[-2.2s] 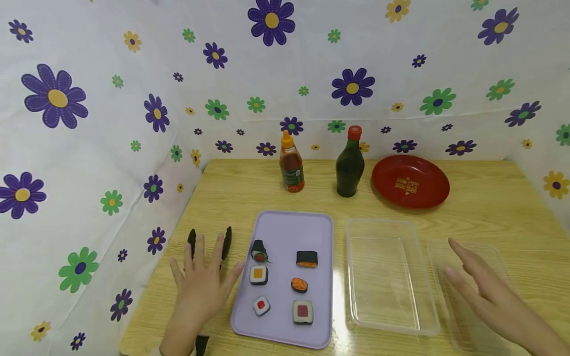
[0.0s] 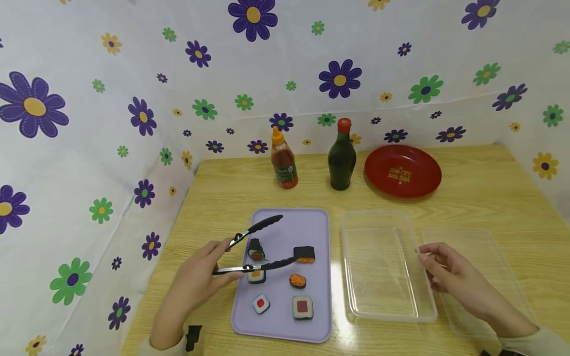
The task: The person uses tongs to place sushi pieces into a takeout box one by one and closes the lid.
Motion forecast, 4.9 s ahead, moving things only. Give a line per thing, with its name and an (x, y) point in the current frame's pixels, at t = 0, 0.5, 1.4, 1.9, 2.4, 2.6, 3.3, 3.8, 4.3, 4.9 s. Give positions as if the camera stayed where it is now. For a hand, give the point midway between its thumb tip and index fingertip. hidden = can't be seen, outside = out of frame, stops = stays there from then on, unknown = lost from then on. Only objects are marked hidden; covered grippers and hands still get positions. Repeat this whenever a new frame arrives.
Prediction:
black-tipped metal tongs: (247, 250) (262, 257) (281, 237) (328, 222) (352, 226) (357, 227) (362, 230) (338, 228) (275, 246) (256, 273)
rectangular nori-wrapped orange sushi: (305, 254) (305, 254) (327, 229) (372, 222) (389, 232) stops
left hand: (242, 254) (256, 258) (270, 240) (315, 223) (340, 226) (346, 227) (351, 228) (325, 227) (267, 247) (249, 272)

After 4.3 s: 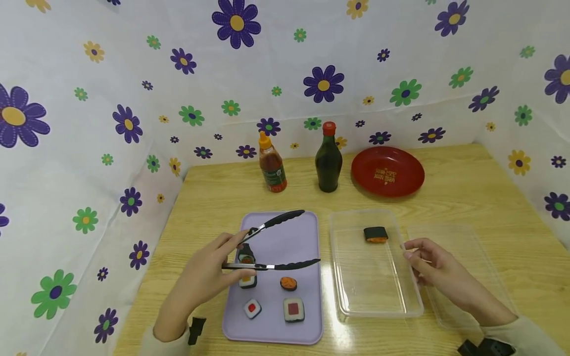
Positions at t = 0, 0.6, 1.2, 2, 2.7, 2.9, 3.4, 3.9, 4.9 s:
black-tipped metal tongs: (264, 248) (246, 276) (247, 285) (277, 263) (337, 251) (344, 252) (357, 252) (356, 251) (276, 275)
oval orange roe sushi: (289, 284) (289, 284) (287, 283) (325, 263) (384, 261) (387, 264) (393, 266) (387, 264) (387, 264)
left hand: (256, 250) (238, 276) (240, 282) (268, 264) (325, 250) (334, 249) (346, 248) (346, 247) (268, 273)

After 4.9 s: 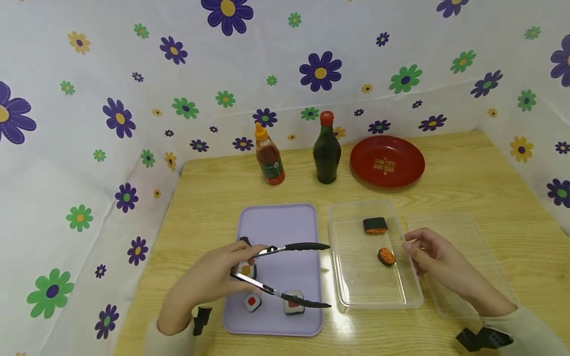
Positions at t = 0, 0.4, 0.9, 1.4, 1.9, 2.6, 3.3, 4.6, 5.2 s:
black-tipped metal tongs: (274, 270) (251, 290) (249, 298) (253, 293) (273, 283) (334, 267) (358, 272) (238, 256) (199, 254)
large square sushi roll with maroon center: (294, 303) (294, 303) (293, 302) (298, 295) (324, 286) (381, 277) (397, 289) stops
left hand: (267, 268) (246, 287) (244, 294) (246, 290) (265, 279) (323, 263) (347, 269) (231, 258) (194, 256)

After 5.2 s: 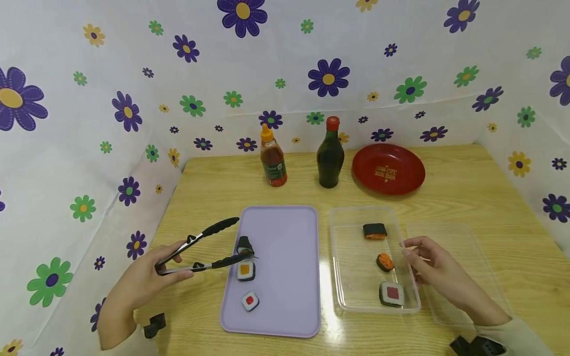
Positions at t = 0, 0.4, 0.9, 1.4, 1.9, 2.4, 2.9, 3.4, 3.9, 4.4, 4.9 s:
black-tipped metal tongs: (199, 251) (208, 252) (209, 253) (212, 250) (233, 243) (272, 229) (308, 222) (325, 220) (333, 221) stops
cone-shaped sushi hand roll: (244, 244) (244, 244) (246, 245) (250, 244) (276, 238) (316, 230) (344, 230) (351, 230) (351, 233) (350, 234) (343, 235)
left hand: (195, 253) (202, 254) (203, 254) (205, 252) (224, 246) (260, 232) (298, 221) (316, 219) (325, 220) stops

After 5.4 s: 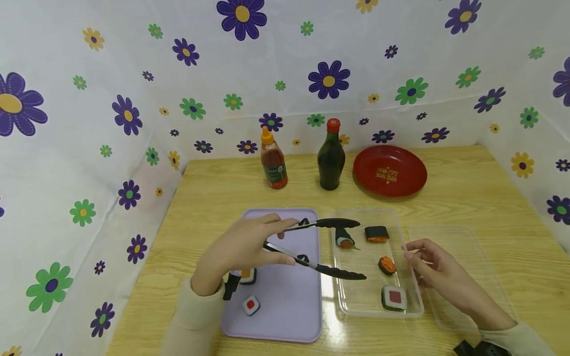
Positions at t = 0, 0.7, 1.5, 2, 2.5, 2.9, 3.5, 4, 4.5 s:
black-tipped metal tongs: (308, 242) (242, 270) (210, 277) (212, 277) (243, 265) (281, 254) (323, 244) (339, 248) (341, 249)
square sushi roll with yellow center: (248, 276) (248, 276) (248, 276) (245, 268) (279, 260) (316, 256) (353, 253) (359, 259) (358, 260)
left hand: (298, 240) (234, 269) (204, 277) (206, 277) (234, 265) (271, 254) (313, 242) (329, 244) (330, 245)

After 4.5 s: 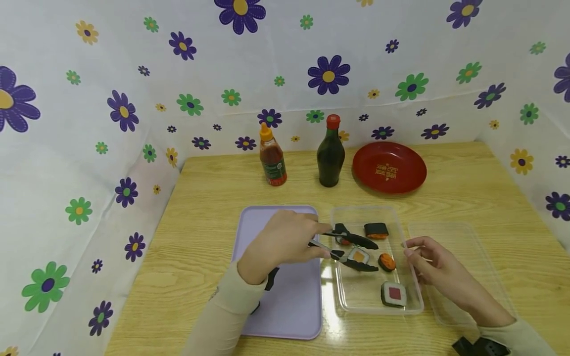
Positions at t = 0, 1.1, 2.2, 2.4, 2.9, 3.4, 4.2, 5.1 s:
black-tipped metal tongs: (341, 246) (244, 274) (207, 311) (207, 312) (222, 295) (269, 271) (330, 265) (342, 268)
small sushi roll with red center: (252, 304) (252, 304) (252, 304) (251, 302) (271, 286) (319, 270) (367, 278) (370, 283)
left hand: (330, 243) (237, 272) (200, 310) (200, 310) (215, 292) (258, 271) (319, 262) (331, 266)

